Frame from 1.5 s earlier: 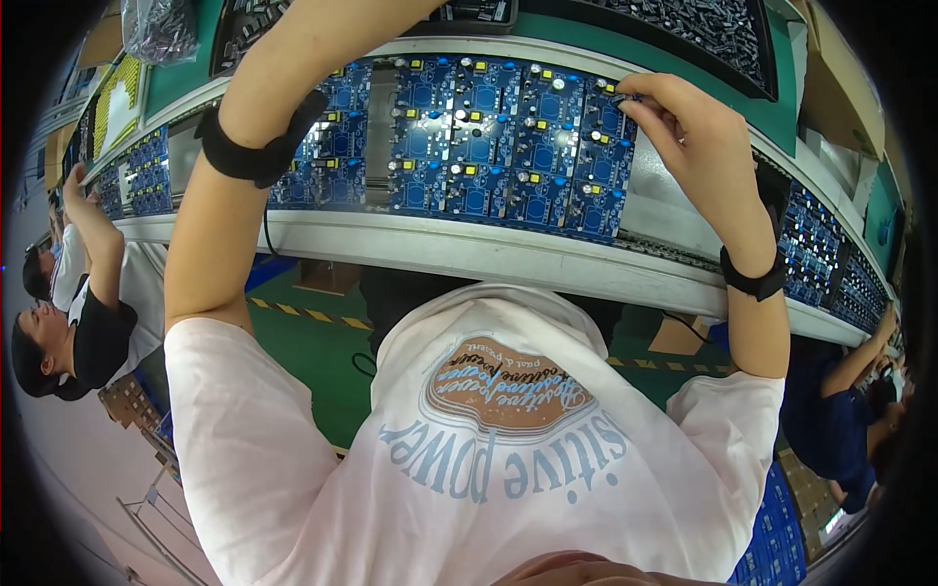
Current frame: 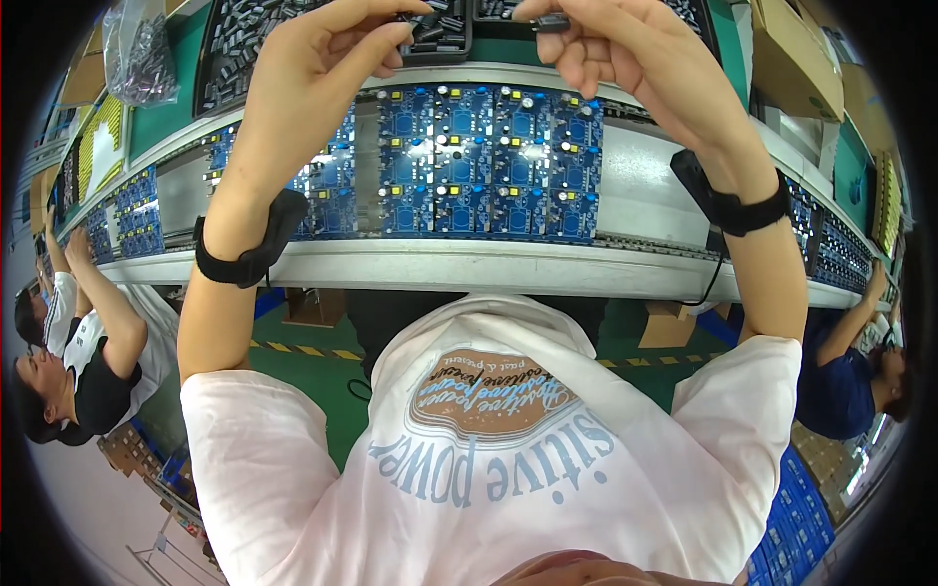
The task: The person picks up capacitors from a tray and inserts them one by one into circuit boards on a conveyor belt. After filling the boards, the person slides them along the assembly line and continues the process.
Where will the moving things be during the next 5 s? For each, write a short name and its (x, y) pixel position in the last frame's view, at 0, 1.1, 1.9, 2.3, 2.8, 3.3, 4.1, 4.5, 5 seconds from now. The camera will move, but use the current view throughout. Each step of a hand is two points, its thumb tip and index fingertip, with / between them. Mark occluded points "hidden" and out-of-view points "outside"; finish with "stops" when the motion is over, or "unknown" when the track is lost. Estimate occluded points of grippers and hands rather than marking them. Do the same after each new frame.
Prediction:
large black capacitor: (409, 21) (519, 142) (526, 160) (532, 157) (523, 158) stops
small black capacitor: (551, 23) (581, 154) (581, 157) (583, 147) hidden hidden hidden hidden hidden
small black capacitor: hidden hidden hidden hidden hidden hidden (618, 157) (587, 194) (579, 204)
left hand: (403, 35)/(419, 12) (491, 144)/(513, 129) (510, 160)/(522, 143) (506, 159)/(526, 143) (494, 158)/(519, 138) (483, 156)/(508, 137) (464, 74)/(470, 57) (381, 19)/(382, 6) (419, 60)/(428, 47)
right hand: (557, 2)/(523, 16) (596, 163)/(589, 142) (591, 166)/(584, 147) (590, 154)/(584, 129) outside outside (629, 164)/(609, 144) (602, 203)/(594, 183) (587, 211)/(580, 190)

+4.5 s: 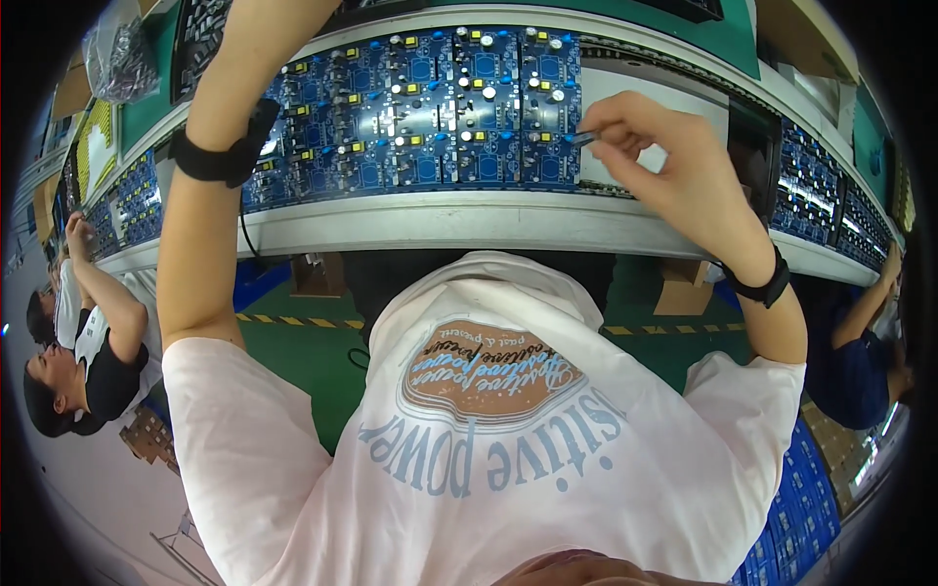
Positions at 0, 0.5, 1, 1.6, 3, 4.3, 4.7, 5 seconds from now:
large black capacitor: hidden hidden (383, 43) (387, 47) (422, 44) stops
small black capacitor: hidden hidden hidden hidden (501, 14) (500, 34) (494, 42) hidden
left hand: outside (371, 4)/outside (358, 54)/(393, 29) (367, 56)/(379, 30) outside (331, 15)/(364, 7) (343, 47)/(365, 26) (339, 61)/(353, 35)
right hand: (603, 147)/(593, 125) (587, 158)/(577, 133) (552, 107)/(540, 78) outside (536, 27)/(527, 5) (512, 40)/(503, 18) (499, 47)/(489, 26) outside

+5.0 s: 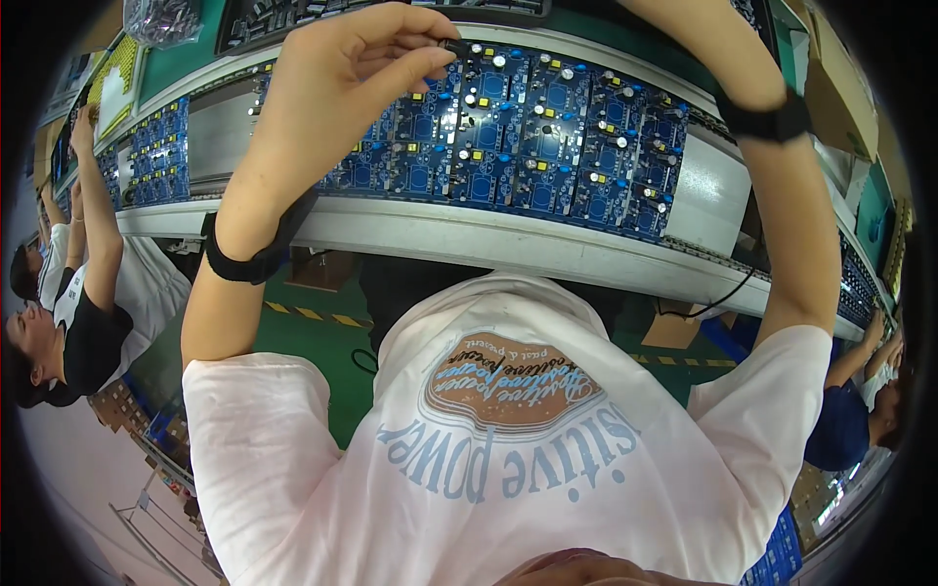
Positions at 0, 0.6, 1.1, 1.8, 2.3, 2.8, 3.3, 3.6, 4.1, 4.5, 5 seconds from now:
large black capacitor: (454, 50) (486, 120) (500, 116) hidden hidden hidden hidden hidden hidden hidden hidden
small black capacitor: hidden hidden (644, 27) (650, 72) (592, 109) (571, 122) (603, 114) (606, 111) (578, 179) (580, 181) (596, 149)
left hand: (422, 60)/(437, 37) (473, 125)/(492, 106) (464, 118)/(491, 99) (461, 122)/(495, 102) (535, 134)/(552, 110) (542, 26)/(548, 12) (561, 137)/(560, 126) (559, 128)/(561, 114) (498, 99)/(526, 87) (481, 96)/(502, 87) (573, 101)/(602, 144)
right hand: outside outside (652, 25)/(622, 18) (661, 75)/(639, 59) (610, 118)/(603, 95) (582, 130)/(577, 112) (611, 126)/(602, 101) (611, 126)/(602, 100) (592, 187)/(583, 167) (583, 189)/(580, 170) (606, 159)/(614, 137)

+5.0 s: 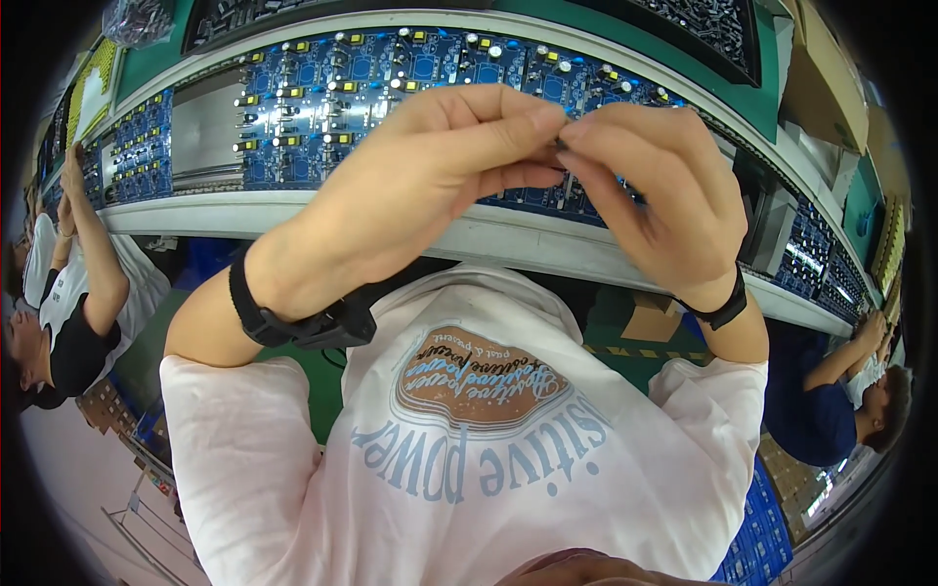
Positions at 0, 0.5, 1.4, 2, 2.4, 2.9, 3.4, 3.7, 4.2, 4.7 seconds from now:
small black capacitor: (560, 144) (606, 126) (550, 129) hidden hidden hidden hidden hidden hidden hidden
large black capacitor: hidden hidden hidden (422, 21) (424, 44) (489, 159) (491, 158) (494, 158) (502, 160) hidden
small black capacitor: hidden hidden hidden hidden hidden hidden (664, 81) (648, 83) (620, 108) (582, 121)
left hand: (534, 94)/(568, 139) (502, 32)/(544, 36) outside (399, 22)/(435, 20) (391, 43)/(432, 30) (477, 161)/(486, 144) (475, 163)/(490, 147) (479, 164)/(493, 147) (474, 166)/(499, 148) (474, 170)/(508, 156)
right hand: (573, 155)/(577, 132) (617, 136)/(617, 112) (564, 133)/(560, 117) (555, 43)/(541, 18) outside outside (682, 104)/(664, 78) (665, 91)/(632, 67) (636, 116)/(621, 94) (592, 130)/(589, 110)

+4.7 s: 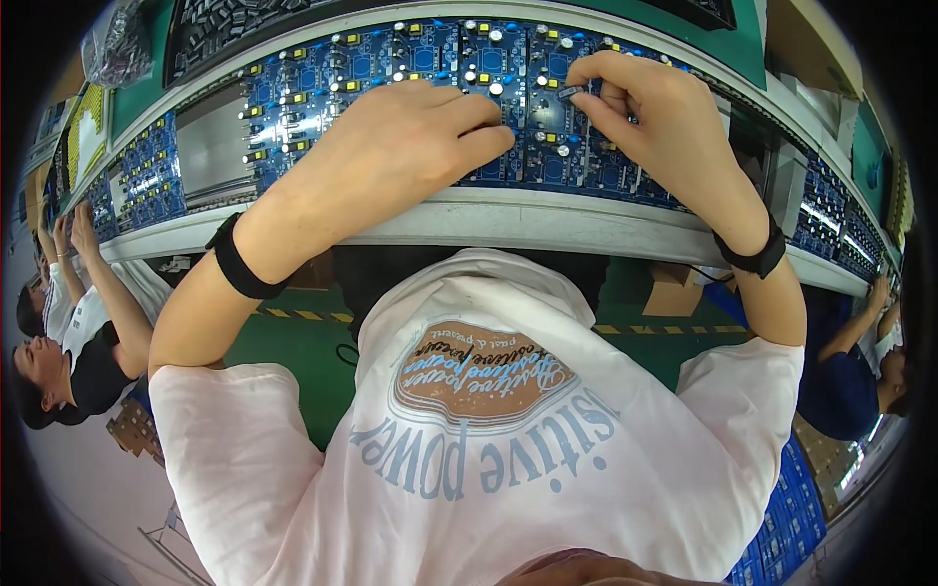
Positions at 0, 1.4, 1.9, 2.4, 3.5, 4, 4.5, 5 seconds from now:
small black capacitor: hidden hidden hidden (641, 118) (633, 165) (751, 191) hidden hidden
blue circuit board panel: (344, 103) (344, 103) (344, 103) (369, 100) (317, 119) (326, 122) stops
left hand: (461, 155)/(495, 137) (447, 151)/(465, 135) (441, 153)/(463, 133) (441, 141)/(450, 109) (329, 154)/(311, 117) outside outside outside
right hand: (583, 100)/(576, 79) outside outside (646, 132)/(635, 107) (634, 170)/(638, 154) (753, 203)/(760, 195) (768, 209)/(774, 205) (717, 49)/(711, 20)

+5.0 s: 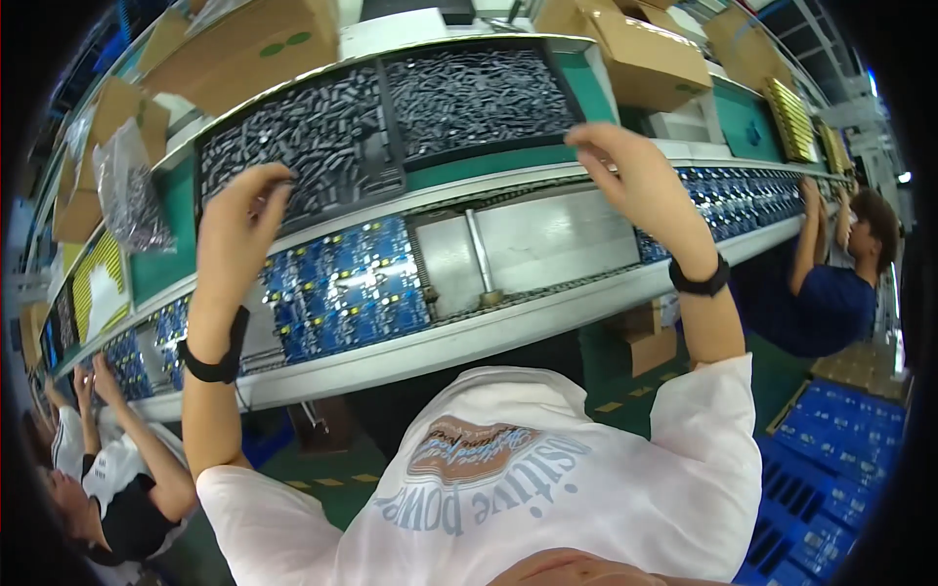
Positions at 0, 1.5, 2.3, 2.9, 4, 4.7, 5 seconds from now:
large black capacitor: (287, 180) (350, 237) (393, 227) (397, 229) (385, 237) stops
left hand: (282, 189)/(284, 172) (341, 240)/(365, 225) (394, 235)/(396, 218) (387, 237)/(393, 216) (370, 248)/(387, 228) (363, 253)/(385, 224) (357, 228)/(371, 202)
right hand: (591, 153)/(581, 133) (430, 182)/(413, 183) (451, 180)/(441, 176) (439, 175)/(432, 175) (440, 185)/(440, 187) (428, 193)/(427, 192) (430, 200)/(423, 196)

